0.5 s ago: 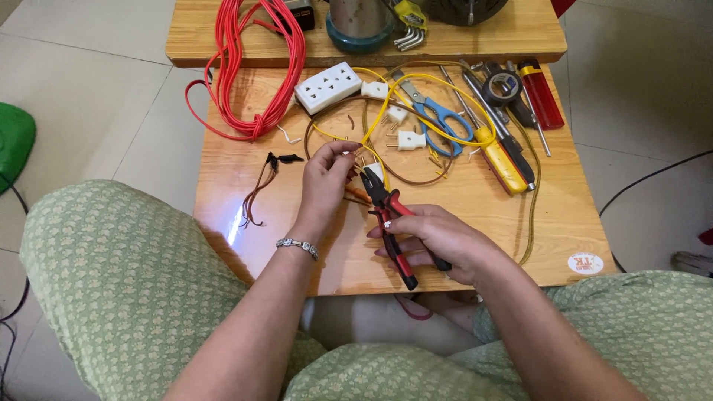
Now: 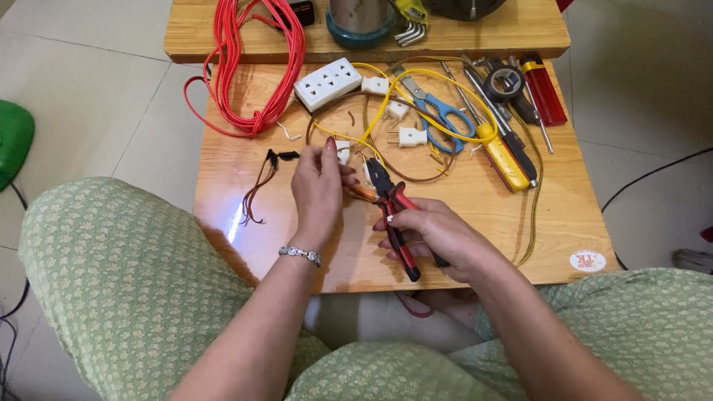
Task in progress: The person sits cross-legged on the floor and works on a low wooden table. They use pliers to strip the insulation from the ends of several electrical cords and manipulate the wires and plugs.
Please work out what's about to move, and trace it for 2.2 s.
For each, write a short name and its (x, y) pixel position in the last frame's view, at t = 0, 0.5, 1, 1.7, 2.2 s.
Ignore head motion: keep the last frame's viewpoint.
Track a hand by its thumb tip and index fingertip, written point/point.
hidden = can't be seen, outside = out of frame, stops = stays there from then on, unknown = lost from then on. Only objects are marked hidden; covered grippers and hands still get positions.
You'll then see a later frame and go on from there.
red and black pliers: (392, 205) (387, 210) (383, 221) (381, 225) (387, 235)
left hand: (329, 142)/(338, 157) (341, 143)/(356, 146) (342, 144)/(358, 152) stops
right hand: (391, 219)/(383, 217) (381, 223)/(373, 224) (375, 236)/(371, 233) (376, 243)/(370, 240) (379, 249)/(371, 247)

